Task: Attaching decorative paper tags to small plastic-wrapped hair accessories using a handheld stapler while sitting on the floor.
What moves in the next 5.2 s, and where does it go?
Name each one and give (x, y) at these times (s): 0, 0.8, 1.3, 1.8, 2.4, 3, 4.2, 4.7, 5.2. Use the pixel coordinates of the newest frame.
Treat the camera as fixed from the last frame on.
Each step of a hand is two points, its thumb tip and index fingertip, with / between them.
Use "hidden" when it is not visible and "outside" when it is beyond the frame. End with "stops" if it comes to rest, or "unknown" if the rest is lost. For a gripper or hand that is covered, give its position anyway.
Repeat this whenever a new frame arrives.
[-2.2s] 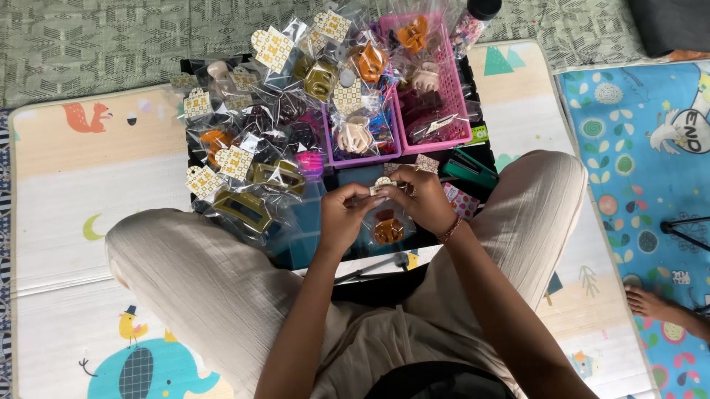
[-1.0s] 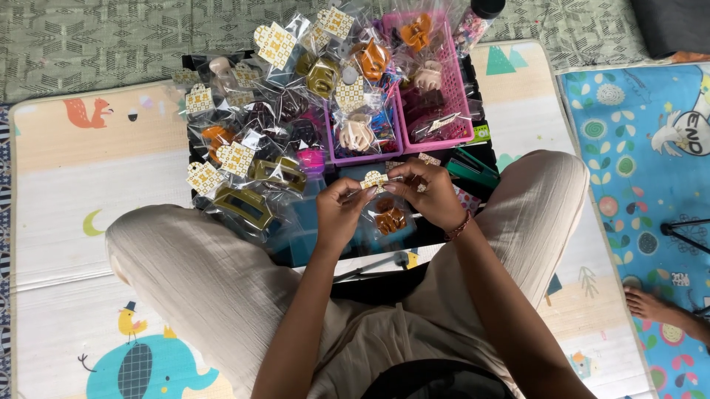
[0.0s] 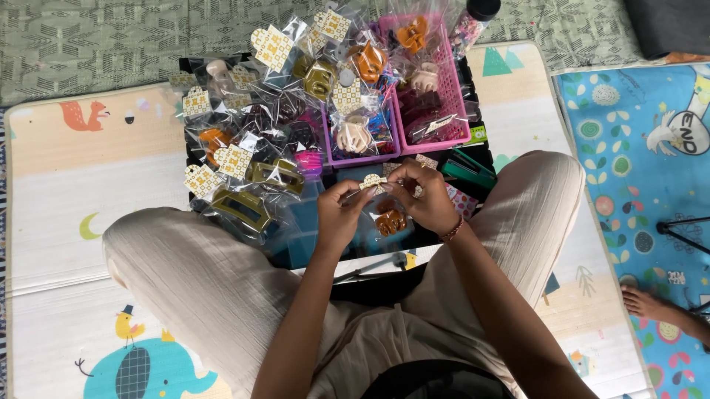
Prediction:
green stapler: (470, 171) (470, 171) (468, 161) (468, 158) (441, 183) (406, 197) stops
right hand: (385, 186)/(388, 185) (392, 182)/(398, 173) (465, 175)/(478, 149) (462, 170)/(479, 148) (436, 192)/(432, 165) (396, 208)/(396, 188) (398, 206)/(398, 188) stops

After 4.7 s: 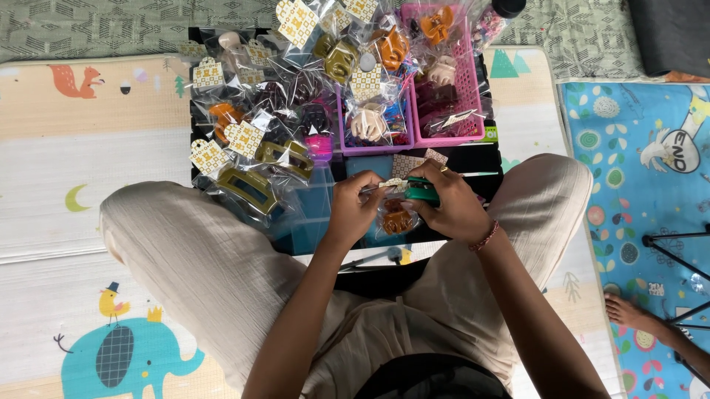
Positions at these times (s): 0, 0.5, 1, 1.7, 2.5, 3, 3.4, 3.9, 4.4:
green stapler: (420, 192) (421, 191) (481, 171) (424, 197) (440, 189) (443, 192) (441, 193) stops
left hand: (384, 184)/(386, 193) (387, 187)/(388, 195) (387, 183)/(385, 186) (386, 186)/(387, 187) (393, 190)/(393, 191) (392, 191)/(395, 191) (391, 191)/(394, 192) (394, 194)/(395, 195) (397, 192)/(396, 196)
right hand: (404, 202)/(408, 183) (405, 197)/(411, 185) (455, 179)/(474, 147) (407, 208)/(409, 181) (418, 189)/(415, 184) (421, 193)/(416, 191) (418, 193)/(413, 188) (418, 190)/(417, 186) (422, 191)/(418, 186)

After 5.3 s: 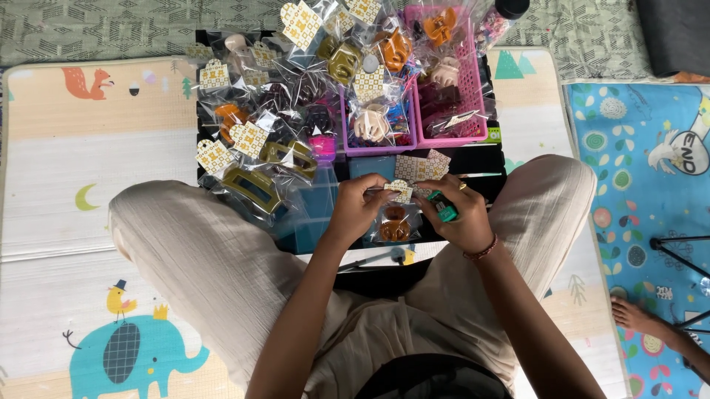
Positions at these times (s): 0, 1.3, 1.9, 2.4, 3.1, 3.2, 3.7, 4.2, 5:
green stapler: (443, 207) (439, 206) (440, 203) (442, 204) (434, 204) (432, 206) (428, 211) (464, 192) (426, 202)
right hand: (420, 198)/(417, 186) (416, 201)/(413, 196) (414, 200)/(411, 194) (414, 197)/(410, 191) (403, 207)/(413, 189) (405, 204)/(414, 193) (410, 197)/(417, 194) (446, 173)/(445, 170) (404, 212)/(407, 176)

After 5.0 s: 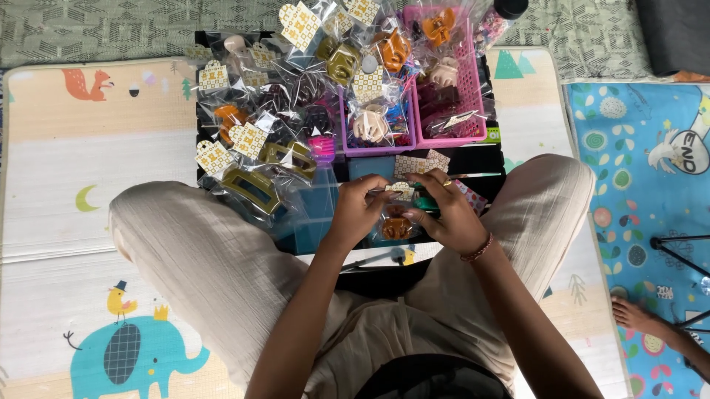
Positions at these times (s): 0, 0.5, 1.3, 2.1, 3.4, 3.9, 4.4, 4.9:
green stapler: (425, 202) (425, 201) (423, 200) (421, 201) (490, 177) (426, 199) (432, 190) (433, 200)
right hand: (403, 213)/(406, 176) (400, 209)/(405, 185) (398, 209)/(406, 186) (394, 209)/(402, 189) (494, 161)/(490, 139) (400, 212)/(407, 177) (413, 191)/(411, 170) (410, 196)/(408, 183)

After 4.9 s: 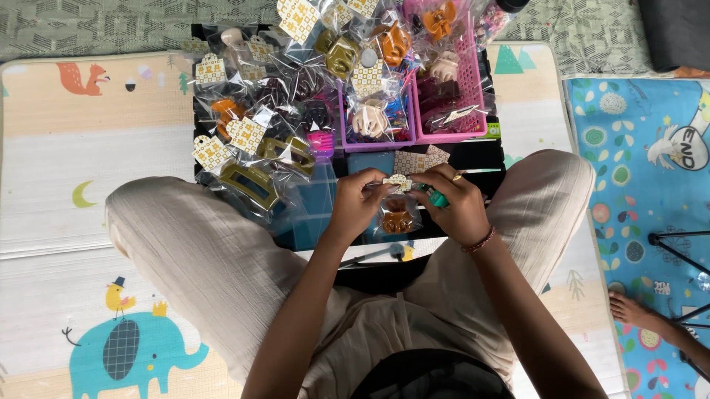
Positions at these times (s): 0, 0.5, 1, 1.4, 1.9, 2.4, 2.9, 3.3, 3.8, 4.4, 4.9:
green stapler: (436, 196) (441, 193) (443, 193) (442, 192) (444, 191) (438, 193) (448, 191) (445, 196) (469, 184) (454, 185) (432, 194)
right hand: (413, 192)/(411, 179) (414, 195)/(414, 186) (415, 192)/(414, 186) (413, 188)/(413, 181) (413, 188)/(416, 178) (406, 191)/(410, 180) (412, 196)/(418, 179) (415, 189)/(415, 187) (448, 168)/(457, 156) (460, 200)/(444, 165) (409, 208)/(411, 168)

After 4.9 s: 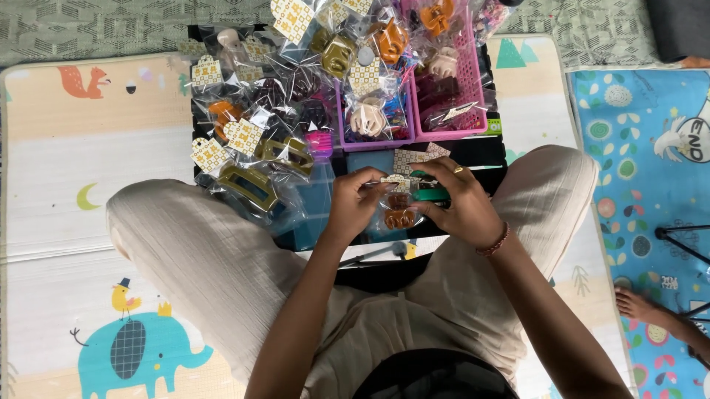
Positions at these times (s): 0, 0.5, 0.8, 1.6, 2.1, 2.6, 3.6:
green stapler: (429, 191) (423, 191) (422, 190) (420, 189) (421, 187) (515, 144) (461, 165)
right hand: (407, 205)/(408, 165) (399, 201)/(406, 176) (400, 198)/(404, 176) (400, 196)/(405, 178) (400, 194)/(405, 180) (494, 147)/(524, 122) (453, 174)/(453, 148)

